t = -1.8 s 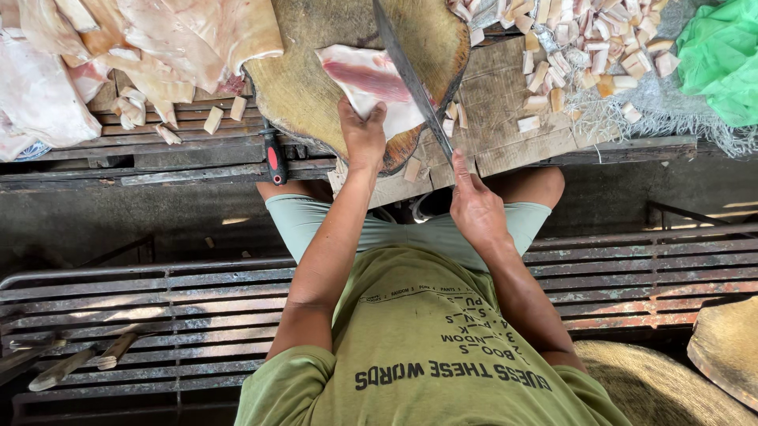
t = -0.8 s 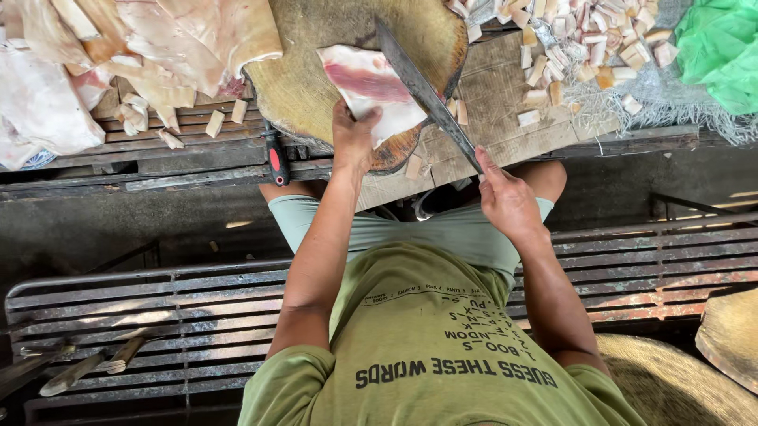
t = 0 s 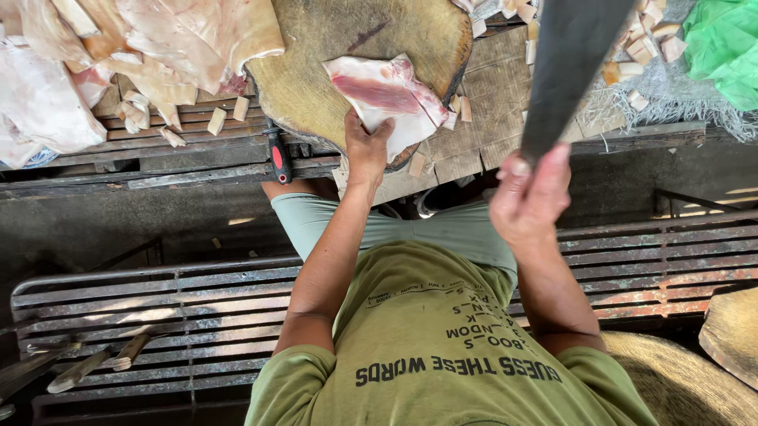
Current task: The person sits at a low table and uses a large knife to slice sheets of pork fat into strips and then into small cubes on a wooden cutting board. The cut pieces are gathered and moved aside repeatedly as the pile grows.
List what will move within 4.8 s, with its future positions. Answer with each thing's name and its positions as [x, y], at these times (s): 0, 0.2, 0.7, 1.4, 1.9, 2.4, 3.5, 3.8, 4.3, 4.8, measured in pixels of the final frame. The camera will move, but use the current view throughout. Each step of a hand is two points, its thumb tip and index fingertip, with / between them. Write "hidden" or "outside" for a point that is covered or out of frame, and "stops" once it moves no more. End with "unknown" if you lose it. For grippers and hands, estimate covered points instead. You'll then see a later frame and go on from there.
large knife: [563, 83] [420, 107] [440, 98] [459, 89] [431, 91] [571, 78] [423, 91] [494, 82] [432, 83] [402, 114]
pink and white pork fat slab: [384, 101] [379, 109] [350, 106] [386, 92] [385, 111] [387, 112] [389, 107] [392, 103] [379, 114] [380, 114]
ragged pork trimming: hidden hidden [429, 93] [448, 89] [461, 86] stops
left hand: [389, 122]/[369, 105] [386, 119]/[367, 99] [359, 123]/[340, 102] [371, 108]/[374, 70] [365, 116]/[371, 92] [367, 119]/[369, 91] [353, 112]/[349, 99] stops
right hand: [506, 164]/[536, 141] [463, 177]/[460, 136] [466, 182]/[474, 144] [484, 164]/[489, 126] [467, 177]/[467, 138] [519, 158]/[550, 136] [467, 172]/[466, 131] [485, 163]/[501, 133] [461, 164]/[466, 124] [461, 183]/[458, 144]

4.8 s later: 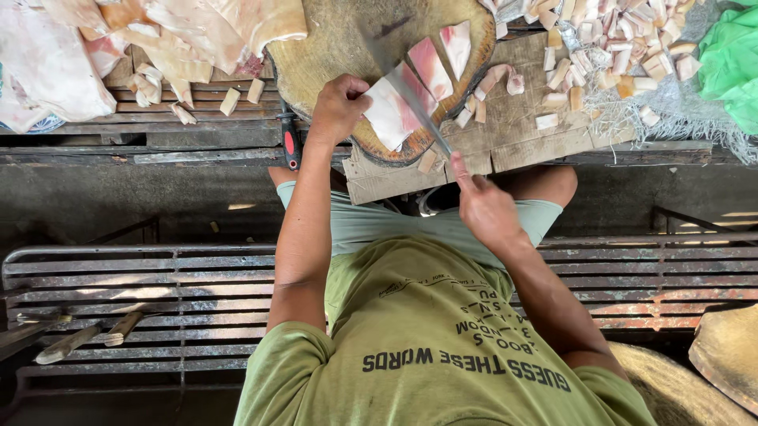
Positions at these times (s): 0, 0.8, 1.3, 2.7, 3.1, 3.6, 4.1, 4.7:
large knife: [417, 109] [565, 83] [408, 101] [438, 100] [433, 108] [475, 94] [485, 92] [523, 113]
pink and white pork fat slab: [393, 109] [388, 107] [405, 136] [400, 121] [408, 111] stops
left hand: [366, 101]/[363, 94] [336, 100]/[328, 92] [395, 116]/[389, 104] [391, 140]/[384, 129] [401, 129]/[394, 119] [402, 140]/[398, 123] [406, 136]/[400, 123] [424, 50]/[426, 19]
right hand: [471, 182]/[471, 142] [511, 170]/[549, 159] [458, 181]/[451, 142] [477, 183]/[476, 144] [472, 183]/[475, 146] [484, 184]/[492, 149] [484, 182]/[499, 151] [515, 171]/[529, 138]

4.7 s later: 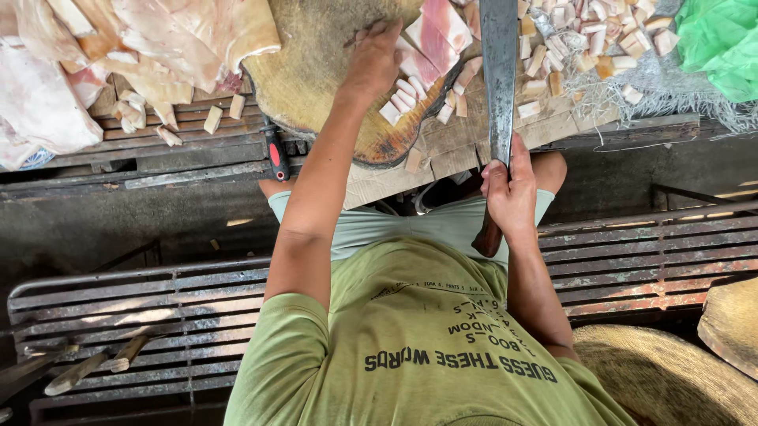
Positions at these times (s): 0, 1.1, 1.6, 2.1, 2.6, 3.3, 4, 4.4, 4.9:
large knife: [501, 106] [430, 106] [400, 110] [432, 94] [419, 92] [412, 101] [422, 85] [402, 114] [473, 97]
pink pork fat strip: [435, 43] [435, 43] [435, 43] [435, 43] [435, 43] [435, 43] [435, 43] [435, 43] [392, 33]
pink pork fat strip: [415, 63] [342, 104] [332, 113] [386, 109] [392, 111] [392, 113] [390, 113] [391, 119] [401, 114]
left hand: [399, 51]/[397, 19] [320, 105]/[325, 96] [311, 105]/[315, 97] [373, 119]/[368, 105] [383, 136]/[378, 112] [389, 135]/[378, 112] [390, 134]/[378, 114] [384, 137]/[370, 119] [372, 25]/outside
right hand: [498, 165]/[509, 131] [473, 185]/[470, 144] [455, 170]/[444, 137] [468, 164]/[465, 126] [461, 168]/[462, 133] [460, 171]/[452, 132] [467, 171]/[465, 131] [456, 186]/[446, 149] [491, 174]/[499, 135]

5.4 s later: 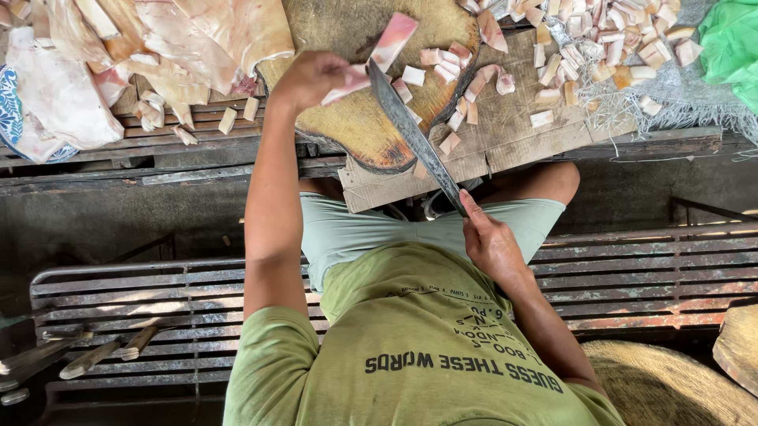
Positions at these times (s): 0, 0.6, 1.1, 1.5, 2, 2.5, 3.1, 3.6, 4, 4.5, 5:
large knife: [426, 154] [385, 122] [444, 90] [479, 90] [446, 92] [419, 106] [427, 106] [431, 130] [494, 90] [513, 87] [457, 87]
pink pork fat strip: [393, 41] [393, 41] [393, 41] [393, 41] [393, 41] [393, 41] [393, 41] [393, 41] [425, 28] [428, 113] [418, 121]
pink pork fat strip: [346, 85] [318, 132] [385, 129] [391, 128] [385, 129] [386, 124] [391, 118] hidden hidden hidden hidden
left hand: [349, 76]/[347, 67] [332, 119]/[333, 109] [399, 129]/[398, 104] [398, 138]/[388, 102] [399, 136]/[387, 105] [392, 134]/[384, 114] [397, 133]/[386, 115] [316, 17]/outside [407, 57]/[412, 36] [421, 132]/[410, 91] [407, 139]/[396, 111]
right hand: [466, 220]/[466, 185] [442, 192]/[426, 152] [478, 161]/[475, 125] [497, 171]/[506, 137] [479, 178]/[481, 137] [466, 189]/[458, 149] [474, 188]/[468, 150] [483, 200]/[473, 164] [509, 180]/[518, 144] [516, 172]/[535, 139] [489, 177]/[493, 137]

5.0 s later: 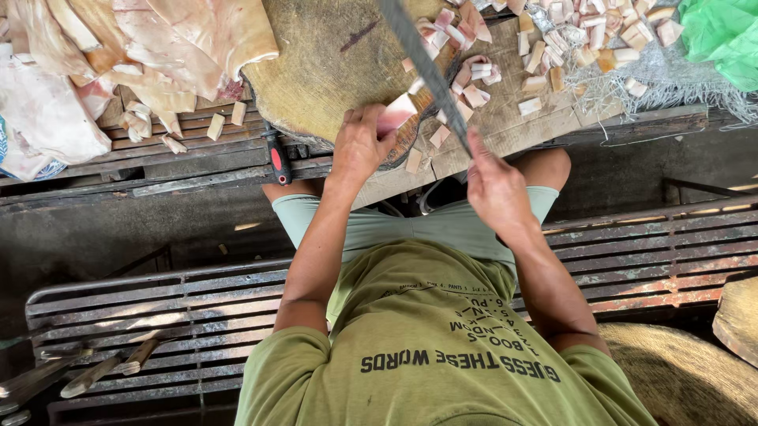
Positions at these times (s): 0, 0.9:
large knife: [436, 80] [457, 77]
left hand: [392, 136]/[379, 109] [395, 141]/[379, 88]
right hand: [474, 168]/[475, 127] [483, 162]/[492, 129]

